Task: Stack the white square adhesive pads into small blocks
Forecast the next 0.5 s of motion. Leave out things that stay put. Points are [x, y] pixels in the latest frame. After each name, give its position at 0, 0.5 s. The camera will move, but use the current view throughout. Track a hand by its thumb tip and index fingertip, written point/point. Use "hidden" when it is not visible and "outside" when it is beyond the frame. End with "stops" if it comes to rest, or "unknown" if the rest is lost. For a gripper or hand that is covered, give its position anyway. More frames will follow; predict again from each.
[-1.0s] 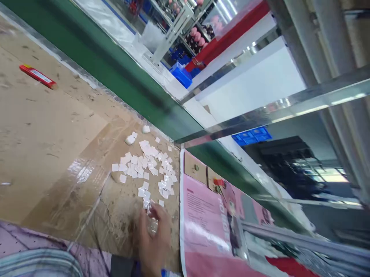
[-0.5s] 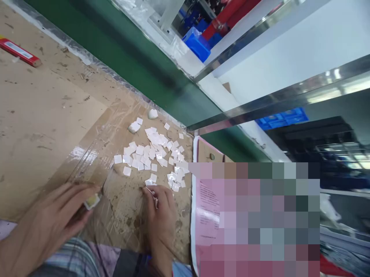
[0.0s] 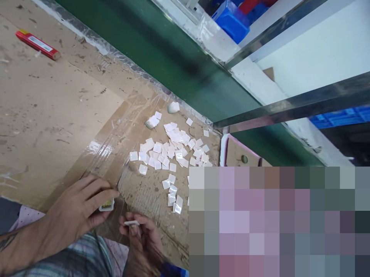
small white block of pads with yellowish face: [106, 205] [100, 199]
white square adhesive pad: [147, 211] [116, 235]
left hand: [105, 196]/[117, 195] [101, 234]/[108, 222]

